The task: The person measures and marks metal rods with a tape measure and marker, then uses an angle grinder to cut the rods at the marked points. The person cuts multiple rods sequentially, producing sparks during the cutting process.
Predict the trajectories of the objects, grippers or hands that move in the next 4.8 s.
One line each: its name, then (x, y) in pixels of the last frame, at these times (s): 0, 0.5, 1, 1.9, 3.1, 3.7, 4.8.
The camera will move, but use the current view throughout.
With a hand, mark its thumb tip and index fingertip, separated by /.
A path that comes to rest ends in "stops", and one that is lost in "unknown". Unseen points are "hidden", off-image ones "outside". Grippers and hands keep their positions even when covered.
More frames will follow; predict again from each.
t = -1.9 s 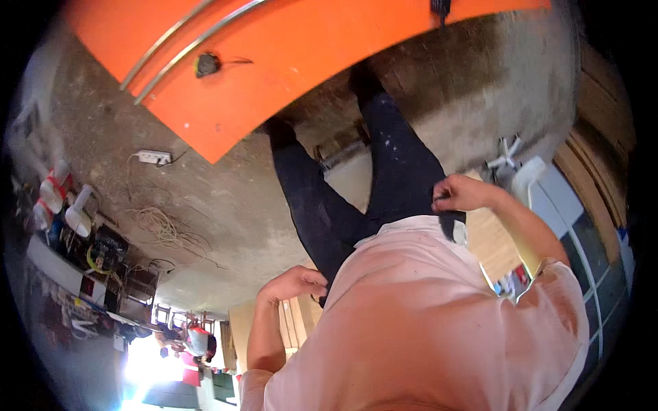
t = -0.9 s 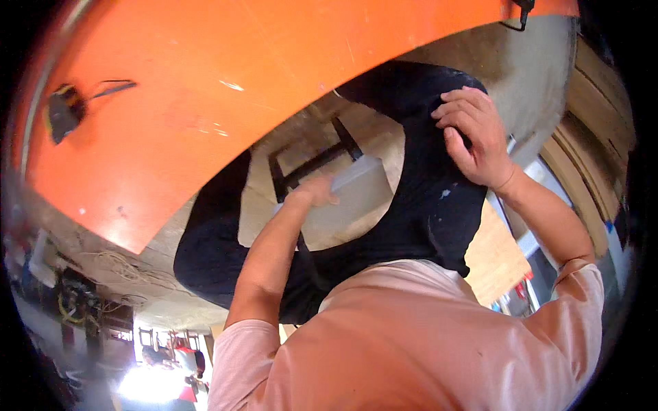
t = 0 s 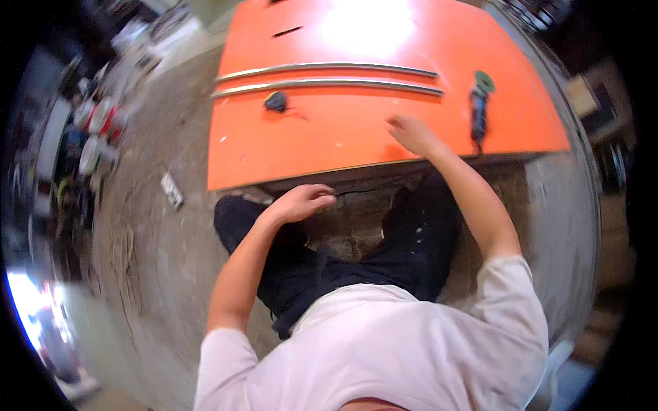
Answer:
shiny metal rod: (329, 82) (327, 83) (308, 137) (315, 132) stops
black and yellow tape measure: (276, 102) (276, 102) (276, 102) (279, 105) (338, 164) (319, 160) (311, 153)
black marker pen: (287, 32) (287, 32) (287, 32) (287, 32) (350, 157) (346, 142) (324, 194)
left hand: (334, 200)/(333, 193) (327, 204)/(325, 203) (294, 154)/(300, 153) (288, 114)/(276, 95) (321, 174)/(319, 167) (316, 140)/(319, 146) (317, 189)/(310, 205)
right hand: (389, 128)/(390, 121) (366, 90)/(369, 82) (353, 138)/(352, 128) (303, 46)/(300, 40) (338, 172)/(340, 158) (337, 150)/(341, 155) (326, 202)/(333, 197)

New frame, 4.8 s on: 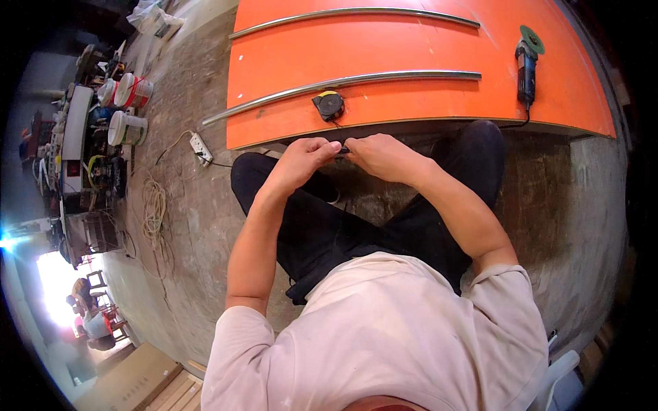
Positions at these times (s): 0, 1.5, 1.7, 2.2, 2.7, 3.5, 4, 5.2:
black and yellow tape measure: (329, 105) (329, 105) (329, 105) (329, 105) (332, 103) (365, 131) (374, 137) (481, 71)
black marker pen: (344, 150) (376, 108) (376, 109) (369, 118) (397, 88) (406, 88) stops
left hand: (338, 145)/(330, 162) (336, 144)/(347, 156) (338, 143)/(349, 154) (349, 138)/(357, 148) (342, 108)/(322, 91) (378, 145)/(362, 107) (325, 142)/(327, 143) (206, 119)/(208, 120)
right hand: (349, 159)/(358, 154) (384, 92)/(366, 103) (379, 96)/(363, 107) (367, 109)/(353, 124) (396, 89)/(400, 84) (369, 112)/(359, 116) (368, 145)/(362, 120) (474, 69)/(477, 70)

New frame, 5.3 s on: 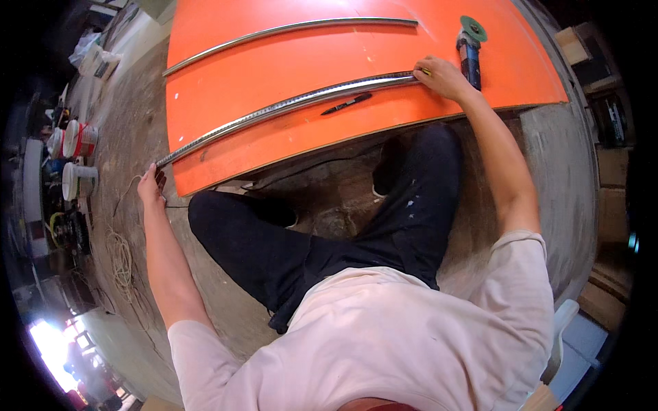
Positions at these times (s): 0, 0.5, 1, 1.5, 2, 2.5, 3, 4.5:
shiny metal rod: (276, 110) (291, 106) (278, 106) (262, 100) (262, 100) (261, 100) (234, 111) (228, 120)
black and yellow tape measure: (425, 73) (437, 78) (420, 75) (372, 73) (367, 74) (373, 71) (375, 68) (367, 68)
left hand: (153, 164)/(155, 164) (155, 159)/(155, 156) (143, 165)/(144, 164) (264, 84)/(260, 77) (326, 79)/(322, 80) (323, 77)/(319, 78) (337, 76)/(334, 78) (335, 76)/(326, 78)
right hand: (417, 72)/(419, 70) (431, 77)/(432, 64) (411, 74)/(411, 61) (362, 75)/(362, 63) (358, 75)/(362, 65) (362, 57)/(379, 64) (371, 69)/(368, 65) (367, 67)/(368, 67)

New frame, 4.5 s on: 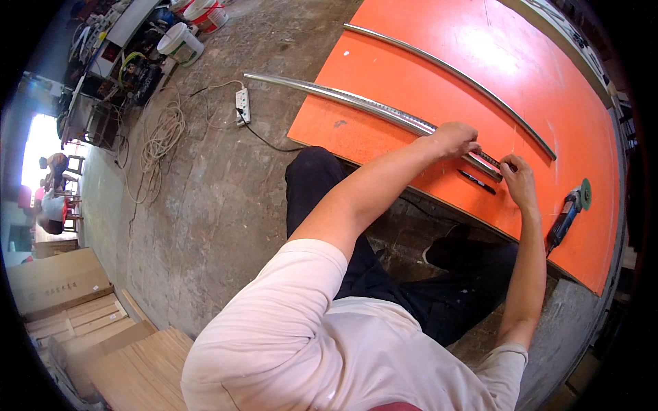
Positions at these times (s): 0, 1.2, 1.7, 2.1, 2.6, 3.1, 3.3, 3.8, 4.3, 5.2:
shiny metal rod: (382, 113) (387, 107) (386, 108) (386, 107) (383, 112) (383, 112) (384, 109) (386, 103) (383, 106) (397, 116)
black and yellow tape measure: (509, 167) (510, 170) (509, 168) (510, 169) (508, 188) (516, 188) (515, 185) (512, 176) (510, 176) (505, 179)
left hand: (480, 151)/(470, 145) (479, 151)/(470, 143) (477, 152)/(470, 145) (478, 153)/(470, 146) (462, 149)/(445, 140) (356, 113)/(358, 101) (360, 109)/(362, 99) (363, 98)/(365, 91) (358, 101)/(362, 95) (353, 103)/(357, 97)
right hand: (505, 164)/(505, 164) (507, 166)/(506, 167) (506, 165)/(506, 166) (507, 165)/(506, 166) (503, 175)/(502, 183) (511, 175)/(510, 184) (512, 170)/(511, 180) (509, 163)/(508, 172) (507, 163)/(506, 173) (502, 167)/(500, 175)

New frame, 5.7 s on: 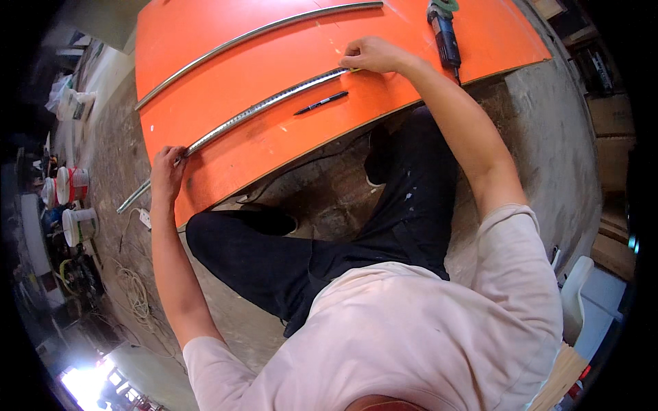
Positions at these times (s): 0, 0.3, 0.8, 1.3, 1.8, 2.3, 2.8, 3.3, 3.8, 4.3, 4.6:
shiny metal rod: (224, 127) (223, 128) (209, 135) (226, 124) (225, 125) (218, 132) (217, 133) (219, 131) (223, 130) (228, 125) (229, 124)
black and yellow tape measure: (355, 67) (347, 67) (346, 67) (344, 67) (347, 64) (347, 74) (347, 82) (351, 86) stops
black marker pen: (322, 103) (322, 103) (322, 103) (322, 103) (322, 103) (322, 103) (334, 76) (344, 42) (330, 52) (327, 55) (326, 54)
left hand: (184, 159)/(183, 150) (184, 159)/(183, 149) (252, 106)/(246, 99) (308, 82)/(302, 81) (308, 82)/(304, 82) (309, 82)/(304, 82) (308, 82)/(305, 81) (309, 83)/(304, 81) (311, 87)/(305, 84) stops
right hand: (340, 64)/(350, 60) (328, 63)/(342, 62) (329, 58)/(345, 61) (327, 57)/(343, 62) (329, 67)/(340, 58) (329, 89)/(326, 74) (340, 85)/(331, 73) (332, 52)/(329, 53) (319, 61)/(328, 67) stops

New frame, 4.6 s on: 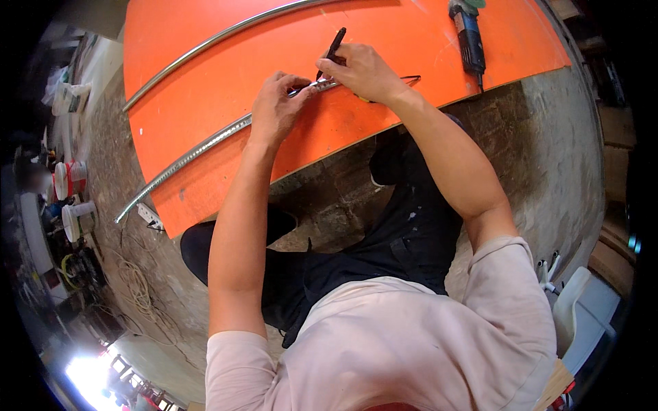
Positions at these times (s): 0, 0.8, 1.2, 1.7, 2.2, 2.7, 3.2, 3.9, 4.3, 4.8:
shiny metal rod: (219, 137) (223, 138) (208, 169) (208, 169) (207, 157) (223, 142) stops
black and yellow tape measure: (362, 92) (356, 82) (348, 95) (340, 101) (403, 46) (415, 47) stops
black marker pen: (331, 52) (365, 75) (355, 85) (346, 90) (403, 37) (385, 49) (332, 118) (349, 101) (340, 105) (343, 111)
small black marker cap: hidden hidden hidden hidden hidden hidden hidden (306, 143) (312, 143) (320, 144)
left hand: (313, 90)/(307, 85) (309, 87)/(302, 82) (280, 118)/(271, 119) (299, 116)/(288, 113) (252, 140)/(245, 123) (286, 106)/(280, 95) (326, 130)/(318, 123) (300, 148)/(308, 146) (304, 145)/(316, 149) (313, 146)/(322, 150)
right hand: (320, 63)/(329, 67) (355, 94)/(360, 61) (348, 98)/(352, 71) (336, 103)/(343, 78) (386, 39)/(404, 23) (401, 55)/(401, 46) (354, 118)/(349, 113) (345, 100)/(330, 102) (330, 114)/(320, 110) (334, 116)/(325, 118)

